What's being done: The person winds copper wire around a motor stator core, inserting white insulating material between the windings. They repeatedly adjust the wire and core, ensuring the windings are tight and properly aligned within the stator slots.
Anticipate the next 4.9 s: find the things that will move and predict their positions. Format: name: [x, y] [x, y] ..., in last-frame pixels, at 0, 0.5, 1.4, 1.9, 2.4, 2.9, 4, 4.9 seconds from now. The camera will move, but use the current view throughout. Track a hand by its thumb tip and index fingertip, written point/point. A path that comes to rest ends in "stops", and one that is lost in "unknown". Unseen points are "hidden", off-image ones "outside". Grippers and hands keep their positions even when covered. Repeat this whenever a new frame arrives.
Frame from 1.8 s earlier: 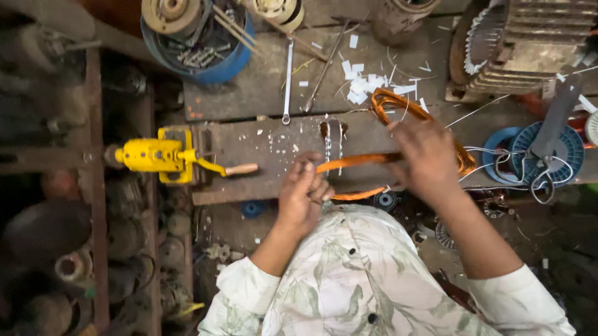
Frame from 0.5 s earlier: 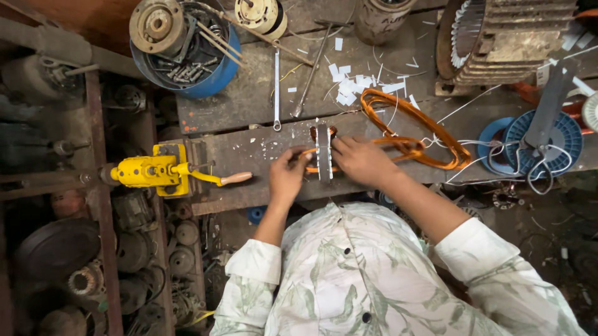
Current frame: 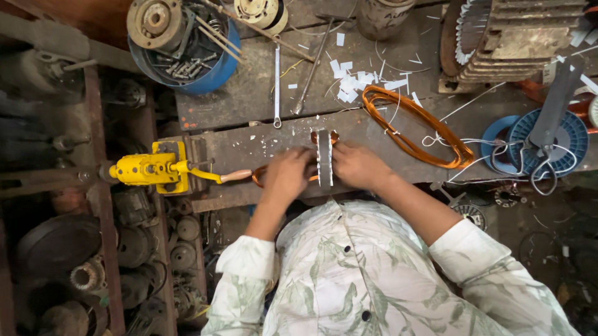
small ring-shaped stator core: [324, 159] [319, 164] [321, 156] [324, 154] [319, 151] [320, 166] [321, 165] [341, 163]
copper wire coil: [306, 170] [317, 170] [322, 167] [328, 160] [321, 159] [319, 161] [305, 168] [312, 172]
left hand: [313, 169]/[312, 155] [309, 164]/[310, 157] [310, 158]/[309, 149] [315, 172]/[316, 159] [312, 167]/[310, 158] [307, 173]/[311, 157] [275, 196]/[272, 189] [325, 153]/[324, 135]
right hand: [337, 170]/[332, 160] [334, 164]/[337, 154] [333, 153]/[333, 146] [336, 171]/[334, 158] [332, 160]/[333, 153] [333, 170]/[329, 158] [333, 171]/[330, 161] [354, 179]/[349, 167]

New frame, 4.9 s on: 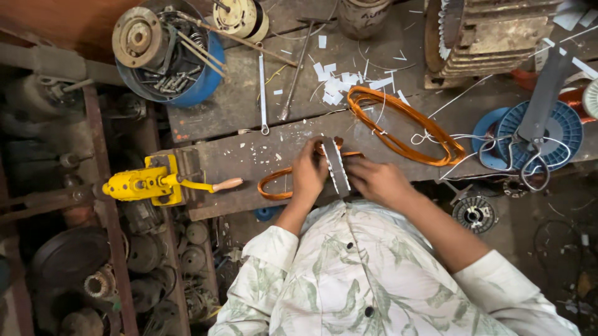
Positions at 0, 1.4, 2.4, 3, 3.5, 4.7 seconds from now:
small ring-shaped stator core: [335, 167] [334, 158] [329, 169] [329, 169] [326, 170] [322, 156]
white insulating paper piece: hidden hidden [341, 145] [351, 164] [332, 161] hidden
left hand: [323, 157]/[321, 139] [332, 157]/[311, 128] [343, 155]/[333, 132] [340, 169]/[336, 164] [313, 169]/[310, 164] [315, 159]/[311, 155]
right hand: [353, 181]/[347, 170] [326, 81]/[328, 66] [351, 144]/[352, 134] [362, 161]/[364, 154] [339, 163]/[338, 154] [324, 88]/[323, 77]

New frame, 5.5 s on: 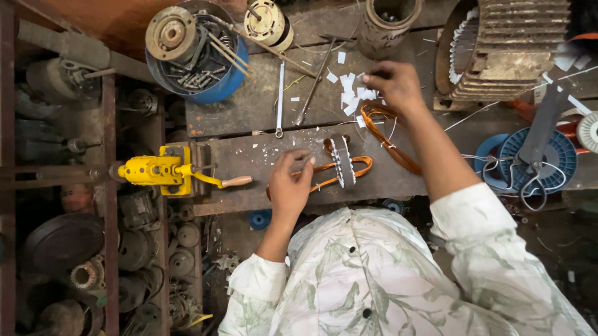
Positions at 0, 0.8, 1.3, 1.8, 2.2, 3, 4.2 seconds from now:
small ring-shaped stator core: [342, 161] [342, 161] [342, 161] [337, 175] [337, 181] [340, 178] [345, 176]
white insulating paper piece: [364, 78] [365, 170] [369, 170] [344, 186] [343, 187] hidden hidden
left hand: [312, 159]/[307, 152] [359, 178]/[359, 162] [348, 178]/[341, 173] [348, 204]/[332, 188] [351, 211]/[334, 193] [343, 211]/[331, 186] [318, 200]/[335, 186]
right hand: [363, 79]/[365, 73] [375, 175]/[371, 163] [373, 176]/[373, 168] [349, 188]/[350, 180] [349, 191]/[348, 178] [358, 190]/[355, 177] [351, 173]/[356, 169]

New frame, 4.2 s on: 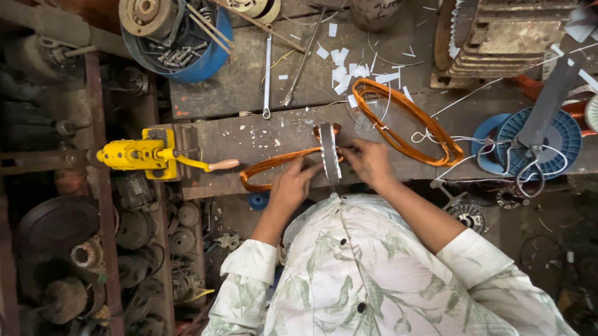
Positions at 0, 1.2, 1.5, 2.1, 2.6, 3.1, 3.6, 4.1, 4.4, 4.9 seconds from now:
small ring-shaped stator core: [330, 153] [329, 154] [335, 144] [332, 144] [331, 142] [326, 142] [321, 143] [322, 140] [322, 145] [317, 145]
copper wire coil: [292, 166] [308, 180] [320, 175] [326, 163] [327, 162] [328, 166] [334, 153] [316, 160] [313, 160] [309, 141]
left hand: [305, 178]/[322, 163] [315, 151]/[316, 146] [326, 140]/[324, 137] [324, 144]/[320, 136] [323, 148]/[319, 135] [318, 146]/[317, 132] [304, 143]/[314, 136] [314, 137]/[315, 107] [314, 134]/[311, 116] [300, 136]/[295, 118]
right hand: [339, 150]/[345, 145] [338, 157]/[333, 145] [319, 155]/[321, 148] [346, 142]/[338, 125] [347, 142]/[354, 136] [336, 142]/[340, 132] [334, 144]/[336, 132] [336, 141]/[340, 137] [334, 138]/[335, 126] [335, 154]/[338, 142]

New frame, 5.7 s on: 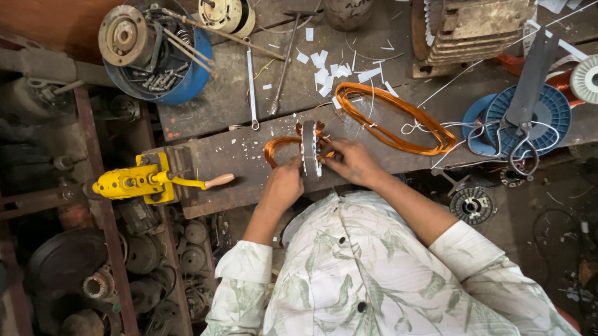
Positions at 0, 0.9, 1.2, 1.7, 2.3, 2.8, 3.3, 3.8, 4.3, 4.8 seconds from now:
small ring-shaped stator core: [309, 150] [307, 155] [314, 154] [310, 156] [320, 159] [319, 153] [315, 134] [320, 135] [318, 139] [321, 145]
copper wire coil: [288, 152] [285, 151] [290, 151] [284, 153] [288, 155] [298, 156] [304, 134] [330, 134] [326, 136] [315, 155]
left hand: [296, 175]/[302, 154] [296, 165]/[297, 159] [303, 170]/[302, 154] [292, 180]/[303, 164] [285, 179]/[278, 169] [304, 164]/[266, 138] [316, 144]/[273, 107] [311, 138]/[306, 130] [311, 147]/[306, 141] [311, 148]/[301, 121]
right hand: [323, 162]/[325, 153] [320, 167]/[321, 156] [322, 164]/[328, 147] [332, 168]/[326, 158] [333, 171]/[326, 168] [334, 172]/[331, 166] [313, 140]/[314, 147] [332, 128]/[332, 135] [326, 141]/[326, 126] [330, 135]/[328, 126]

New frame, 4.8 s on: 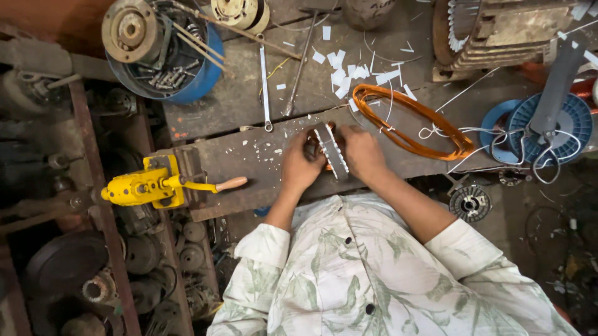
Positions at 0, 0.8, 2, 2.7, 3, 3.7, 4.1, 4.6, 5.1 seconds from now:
copper wire coil: [326, 161] [324, 163] [338, 167] [338, 165] [338, 164] [337, 163] [336, 160] [319, 165] [341, 158]
left hand: [322, 154]/[312, 127] [320, 151]/[313, 138] [318, 161]/[321, 146] [315, 157]/[318, 143] [315, 154]/[316, 143] [319, 156]/[317, 146] [320, 156]/[317, 148] [319, 153]/[315, 124] [321, 151]/[313, 123]
right hand: [342, 142]/[339, 132] [343, 145]/[338, 129] [343, 157]/[345, 148] [339, 152]/[345, 142] [338, 156]/[339, 143] [341, 154]/[340, 145] [340, 151]/[344, 140] [335, 152]/[336, 140] [339, 93]/[347, 78]

